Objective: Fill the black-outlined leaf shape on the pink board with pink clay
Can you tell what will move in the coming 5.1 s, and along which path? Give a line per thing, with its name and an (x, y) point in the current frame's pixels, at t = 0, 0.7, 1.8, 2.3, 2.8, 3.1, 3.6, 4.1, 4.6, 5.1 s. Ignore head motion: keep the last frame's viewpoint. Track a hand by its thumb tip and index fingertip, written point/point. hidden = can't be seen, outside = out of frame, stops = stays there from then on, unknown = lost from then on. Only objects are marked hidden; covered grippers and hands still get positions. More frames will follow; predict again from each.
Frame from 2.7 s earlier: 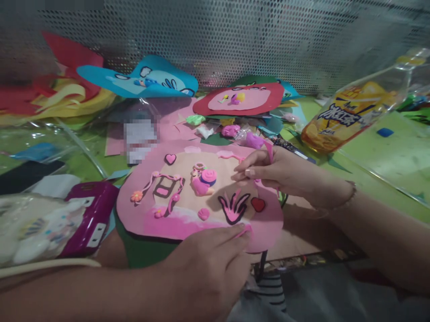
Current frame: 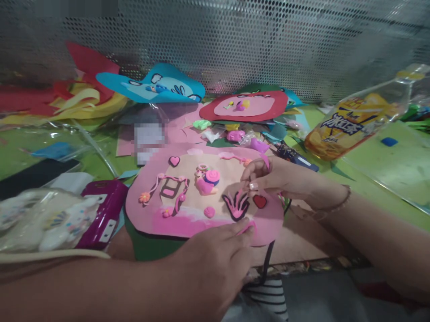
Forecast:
pink decorated paper board: (205, 193) (206, 197) (202, 187) (201, 180) (204, 188) (202, 192) (204, 194) stops
pink clay strip: (265, 163) (263, 181) (271, 159) (284, 148) (274, 156) (267, 164) stops
left hand: (253, 273)/(257, 255) (242, 277)/(249, 272) (240, 279)/(241, 272) (238, 263)/(238, 258) (242, 274)/(240, 272) (241, 276)/(239, 279) (250, 277)/(247, 277) (248, 277)/(245, 255) (243, 277)/(247, 256) (243, 279)/(247, 256)
right hand: (247, 187)/(244, 182) (261, 226)/(252, 215) (249, 184)/(253, 182) (254, 167)/(258, 162) (245, 170)/(246, 177) (245, 191)/(243, 188) (241, 184)/(236, 189) (246, 193)/(246, 188) (243, 187)/(245, 189) (243, 183)/(241, 190)

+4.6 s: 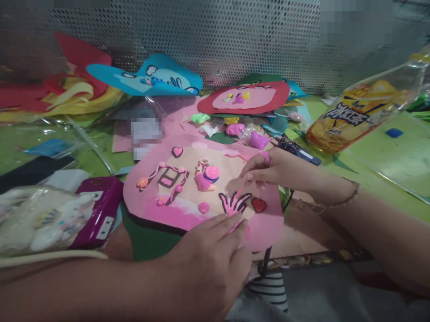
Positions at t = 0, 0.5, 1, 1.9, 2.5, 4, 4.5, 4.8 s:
right hand: (242, 181)/(244, 183) (242, 177)/(241, 184) (245, 188)/(244, 184) (246, 189)/(247, 184) (247, 188)/(250, 187) (246, 189)/(256, 197) (245, 185)/(244, 191) (244, 183)/(251, 193)

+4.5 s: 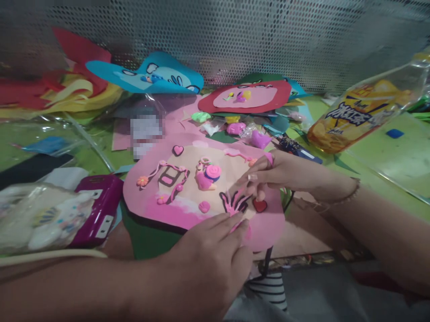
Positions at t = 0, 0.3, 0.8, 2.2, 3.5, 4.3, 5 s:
pink clay strip: (269, 160) (270, 158) (267, 161) (253, 186) (251, 194) (255, 193) (256, 191)
left hand: (244, 269)/(248, 248) (243, 269)/(248, 248) (242, 269)/(246, 252) (244, 267)/(247, 254) (248, 271)/(245, 258) stops
right hand: (247, 184)/(245, 191) (246, 182)/(252, 192) (244, 186)/(254, 194) (239, 192)/(231, 200) (247, 193)/(235, 201) (261, 188)/(242, 198) (253, 190)/(248, 197)

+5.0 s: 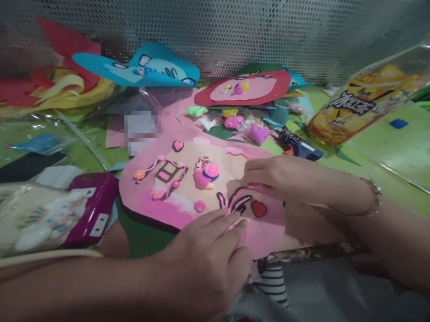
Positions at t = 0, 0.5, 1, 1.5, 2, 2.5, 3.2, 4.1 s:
pink clay strip: (255, 186) (256, 187) (256, 186) (254, 185) (255, 185) (255, 192) (256, 200) (262, 196)
right hand: (252, 185)/(247, 192) (254, 187)/(253, 194) (248, 188)/(245, 191) (251, 188)/(250, 193) (247, 188)/(250, 193) (257, 189)/(230, 194) (254, 192)/(234, 196) (261, 187)/(241, 194)

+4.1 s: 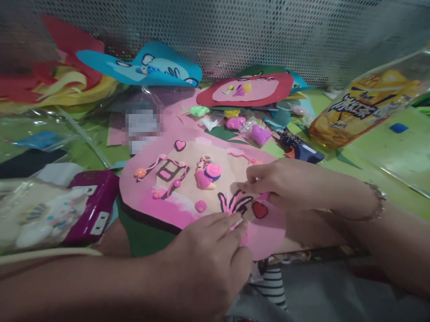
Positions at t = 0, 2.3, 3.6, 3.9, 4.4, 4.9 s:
pink clay strip: (263, 197) (273, 193) (260, 180) hidden hidden hidden
right hand: (262, 189)/(242, 195) (258, 193)/(239, 183) (242, 184)/(228, 169) (241, 188)/(231, 183) (239, 187)/(222, 167) (240, 186)/(224, 167)

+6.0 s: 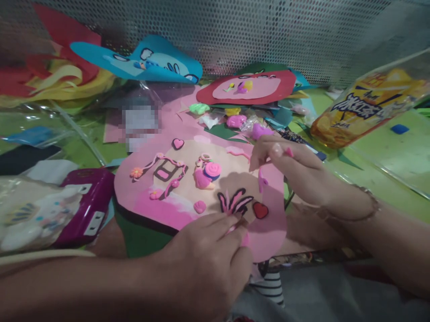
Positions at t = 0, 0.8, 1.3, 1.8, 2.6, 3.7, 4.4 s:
pink clay strip: (289, 152) (279, 161) (280, 163) (280, 163) (277, 172) (261, 188) (264, 192)
right hand: (265, 148)/(251, 173) (260, 164)/(261, 188) (263, 167)/(262, 190) (262, 166)/(260, 188) (258, 175)/(262, 189) (250, 189)/(244, 196) (259, 191)/(250, 198)

